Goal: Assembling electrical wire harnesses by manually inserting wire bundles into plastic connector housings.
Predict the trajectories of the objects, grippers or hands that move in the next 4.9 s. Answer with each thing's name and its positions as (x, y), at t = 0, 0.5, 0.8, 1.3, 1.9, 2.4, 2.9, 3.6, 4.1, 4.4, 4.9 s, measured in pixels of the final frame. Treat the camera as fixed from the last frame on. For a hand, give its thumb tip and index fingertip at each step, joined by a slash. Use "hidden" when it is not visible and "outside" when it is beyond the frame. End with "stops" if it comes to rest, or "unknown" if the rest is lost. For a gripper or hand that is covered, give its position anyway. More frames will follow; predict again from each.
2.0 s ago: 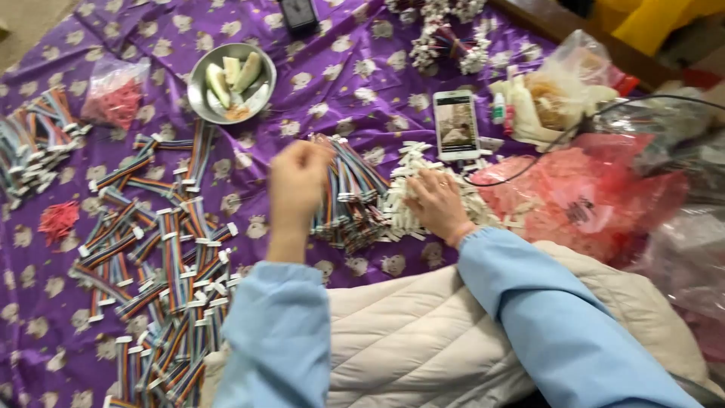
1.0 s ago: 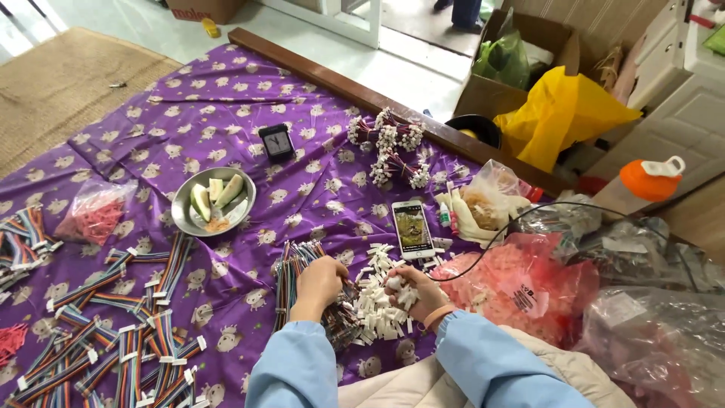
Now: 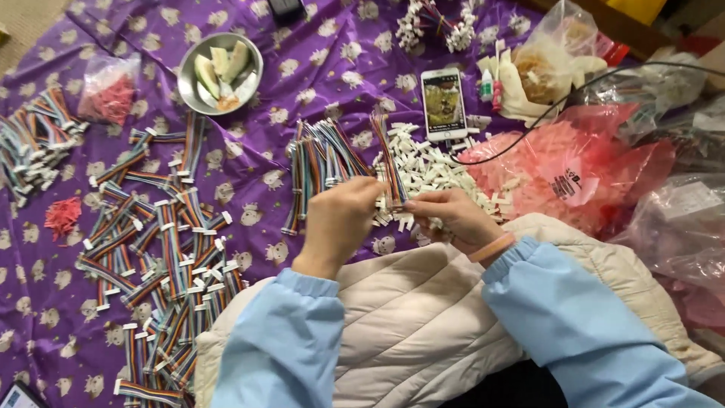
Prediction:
multicolored ribbon wire bundle: (389, 164) (390, 158) (379, 148) (376, 155) (379, 155) (361, 184) (407, 245) stops
handful of white plastic connectors: (436, 226) (425, 221) hidden hidden hidden hidden (450, 217) hidden hidden hidden hidden
left hand: (375, 192)/(386, 189) (350, 188)/(343, 165) (417, 191)/(415, 199) (409, 183)/(407, 176) (412, 179)/(412, 173) (344, 145)/(351, 137) (433, 205)/(436, 201) (439, 212)/(439, 212) (436, 208)/(438, 209) stops
right hand: (407, 205)/(405, 213) (405, 201)/(402, 203) (404, 203)/(402, 206) (407, 208)/(407, 210) (408, 209)/(413, 216) (396, 237)/(391, 237) (430, 186)/(421, 196) (420, 189)/(413, 188) (425, 190)/(418, 190) (427, 195)/(422, 191) (422, 196)/(422, 190)

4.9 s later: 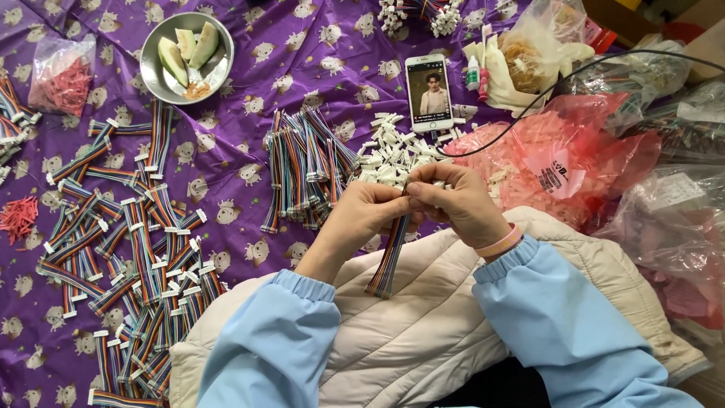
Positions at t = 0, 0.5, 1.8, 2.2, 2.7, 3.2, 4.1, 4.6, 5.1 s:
multicolored ribbon wire bundle: (393, 246) (389, 245) (390, 243) (389, 247) (392, 245) (396, 246) (397, 242) (393, 233) (374, 250)
handful of white plastic connectors: hidden hidden hidden hidden hidden hidden (451, 205) (443, 207) (439, 216)
right hand: (407, 188)/(407, 182) (407, 184)/(406, 185) (406, 185)/(405, 181) (401, 190)/(400, 187) (417, 186)/(414, 183) (410, 182)/(409, 187) (425, 164)/(423, 189) (419, 169)/(412, 177) (419, 167)/(413, 178)

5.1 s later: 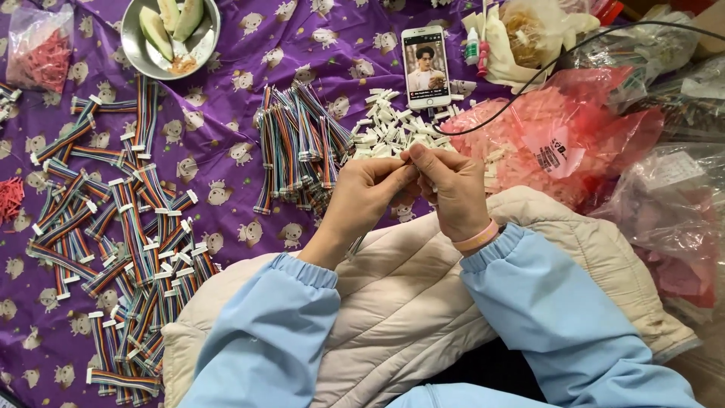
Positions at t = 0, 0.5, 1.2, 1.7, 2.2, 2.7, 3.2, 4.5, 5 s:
multicolored ribbon wire bundle: (365, 230) (366, 231) (364, 238) (362, 241) (375, 198) (388, 152) (399, 168) (401, 175) (395, 175)
handful of white plastic connectors: (432, 195) (432, 191) (434, 186) (435, 188) (433, 188) (430, 179) (419, 189) (439, 200) (442, 203)
left hand: (414, 168)/(420, 170) (419, 165)/(423, 169) (417, 169)/(420, 172) (420, 170)/(425, 175) (418, 168)/(423, 175) (388, 155)/(393, 154) (398, 176)/(403, 177) (401, 182)/(406, 183) (395, 181)/(400, 186)
right hand: (411, 144)/(406, 156) (411, 143)/(403, 151) (414, 142)/(406, 150) (417, 141)/(407, 150) (416, 144)/(405, 154) (432, 162)/(402, 140) (406, 161)/(395, 157) (410, 181)/(398, 173) (409, 193)/(393, 176)

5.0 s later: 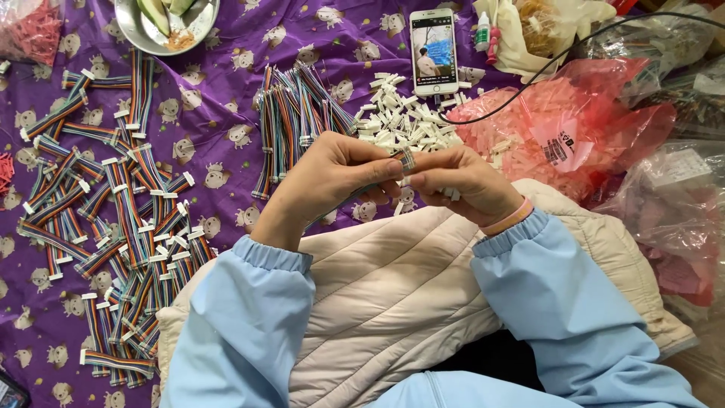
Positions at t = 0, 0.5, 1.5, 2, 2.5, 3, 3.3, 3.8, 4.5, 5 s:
multicolored ribbon wire bundle: (403, 162) (411, 167) (360, 199) (357, 201) (356, 202) (364, 200) (369, 198) (372, 193) (359, 210) (382, 182)
handful of white plastic connectors: (450, 193) (443, 194) (453, 186) (453, 187) (454, 191) (442, 172) (440, 172) (435, 175) (427, 187) (432, 177)
white plastic connector housing: hidden hidden (417, 167) (414, 168) (407, 171) (403, 177) (404, 179) (399, 180) (393, 195) (398, 177)
left hand: (404, 168)/(409, 174) (411, 174)/(415, 178) (406, 183)/(408, 186) (408, 184)/(407, 191) (401, 185)/(400, 192) (399, 190)/(396, 196) (402, 194)/(397, 199) (399, 192)/(394, 199) (394, 204)/(390, 212) (391, 185)/(391, 197)
right hand: (416, 182)/(400, 164) (415, 171)/(403, 163) (423, 168)/(405, 149) (420, 170)/(402, 150) (417, 173)/(405, 153) (412, 179)/(403, 161) (412, 181)/(404, 162) (406, 185)/(400, 166) (389, 196)/(387, 178) (400, 180)/(398, 167)

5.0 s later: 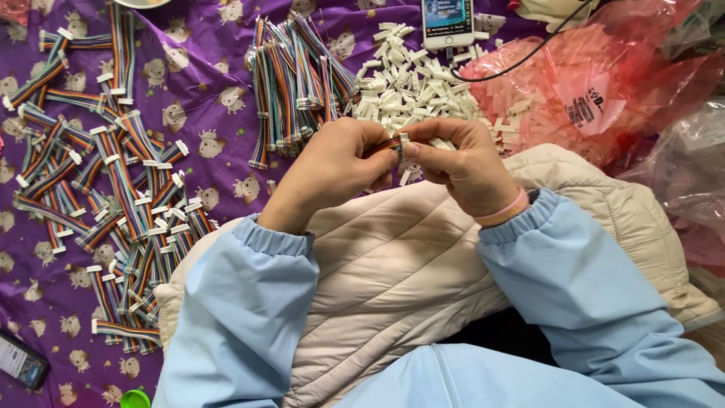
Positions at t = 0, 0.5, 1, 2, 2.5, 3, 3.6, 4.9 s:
multicolored ribbon wire bundle: (385, 152) (384, 158) (389, 159) (146, 250) stops
multicolored ribbon wire bundle: hidden hidden hidden (337, 100) (394, 79) (374, 84) (352, 91) (394, 193)
handful of white plastic connectors: (442, 145) (446, 142) (444, 144) (432, 150) hidden hidden hidden (461, 160)
white plastic connector housing: (403, 146) (406, 146) (407, 148) (176, 216) stops
left hand: (396, 155)/(396, 168) (386, 146)/(394, 154) (386, 144)/(385, 154) (341, 132)/(336, 154) (399, 134)/(406, 145) (397, 111)/(406, 97) (369, 89)/(376, 85) (434, 147)/(439, 141)
right hand: (406, 148)/(404, 134) (410, 150)/(407, 132) (408, 154)/(404, 140) (413, 119)/(398, 124) (402, 145)/(407, 164) (401, 159)/(398, 162) (389, 174)/(385, 180) (426, 117)/(416, 125)

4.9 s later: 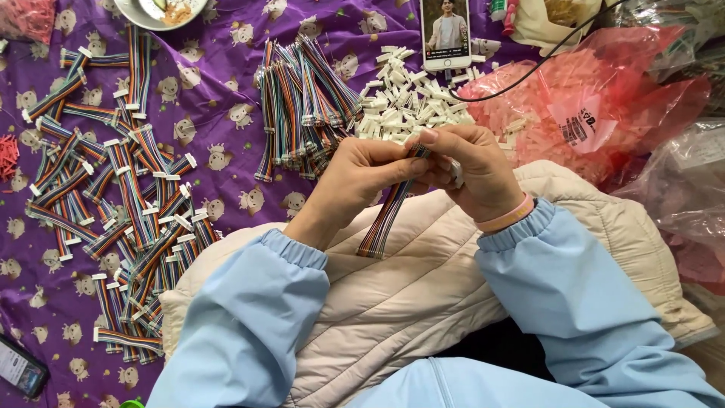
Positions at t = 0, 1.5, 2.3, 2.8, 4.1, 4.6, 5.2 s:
multicolored ribbon wire bundle: (391, 204) (388, 192) (368, 187) (364, 180) (364, 190) (347, 202) (347, 203)
left hand: (429, 161)/(433, 155) (423, 140)/(430, 141) (414, 153)/(421, 149) (406, 149)/(414, 145) (407, 171)/(415, 166) (401, 183)/(404, 184) (398, 188)/(396, 192)
right hand: (421, 132)/(411, 141) (443, 114)/(424, 133) (419, 148)/(406, 129) (415, 158)/(405, 147) (415, 166)/(406, 157) (424, 165)/(411, 153) (419, 174)/(407, 159)

